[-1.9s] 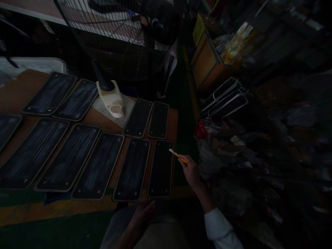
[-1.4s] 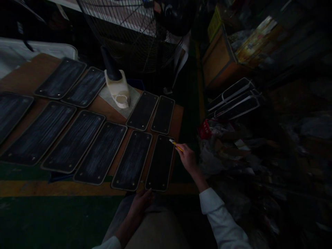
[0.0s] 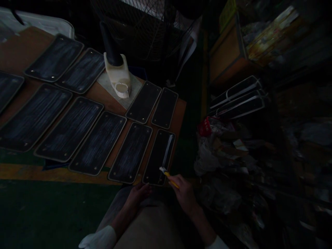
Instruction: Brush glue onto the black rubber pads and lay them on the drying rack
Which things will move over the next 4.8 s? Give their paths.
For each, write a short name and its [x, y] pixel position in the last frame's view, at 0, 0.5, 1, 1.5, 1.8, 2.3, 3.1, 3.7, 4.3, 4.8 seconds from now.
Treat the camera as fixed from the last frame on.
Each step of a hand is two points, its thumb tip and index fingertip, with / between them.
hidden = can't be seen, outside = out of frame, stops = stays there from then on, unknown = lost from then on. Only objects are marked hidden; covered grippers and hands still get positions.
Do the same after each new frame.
yellow-handled glue brush: [170, 178] [171, 167] [172, 148] [159, 185] [164, 157] [154, 173] [168, 159] [157, 182] [169, 146] [180, 100]
right hand: [171, 183]/[167, 179] [173, 172]/[170, 169] [173, 153]/[171, 149] [159, 189]/[157, 186] [164, 163]/[162, 159] [155, 180]/[152, 176] [170, 165]/[167, 160] [160, 187]/[156, 185] [172, 152]/[168, 150] [181, 102]/[179, 100]

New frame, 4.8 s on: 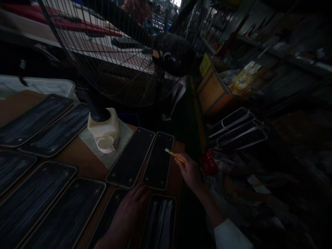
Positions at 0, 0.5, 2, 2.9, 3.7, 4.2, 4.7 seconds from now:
yellow-handled glue brush: [175, 155] [171, 145] [166, 161] [160, 165] [153, 135] [134, 164] [143, 138]
left hand: [140, 206]/[151, 196] [144, 185]/[151, 180] [143, 185]/[149, 181] [142, 187]/[146, 183] [110, 183]/[123, 174] [111, 181]/[121, 175] [109, 180]/[117, 175]
right hand: [177, 159]/[174, 156] [172, 149]/[169, 146] [168, 165]/[165, 163] [160, 173]/[157, 170] [154, 137]/[152, 135] [134, 169]/[131, 166] [143, 141]/[141, 139]

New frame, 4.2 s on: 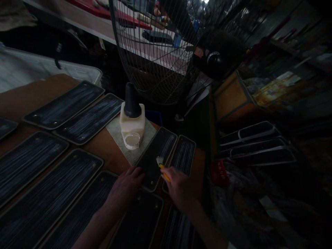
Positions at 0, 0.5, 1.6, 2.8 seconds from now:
yellow-handled glue brush: [163, 169] [174, 144] [165, 140] [156, 186]
left hand: [137, 183]/[145, 177] [135, 181]/[142, 177] [130, 180]/[137, 177] [130, 181]/[135, 176]
right hand: [163, 176]/[160, 172] [175, 146]/[172, 144] [164, 145]/[162, 142] [160, 188]/[157, 183]

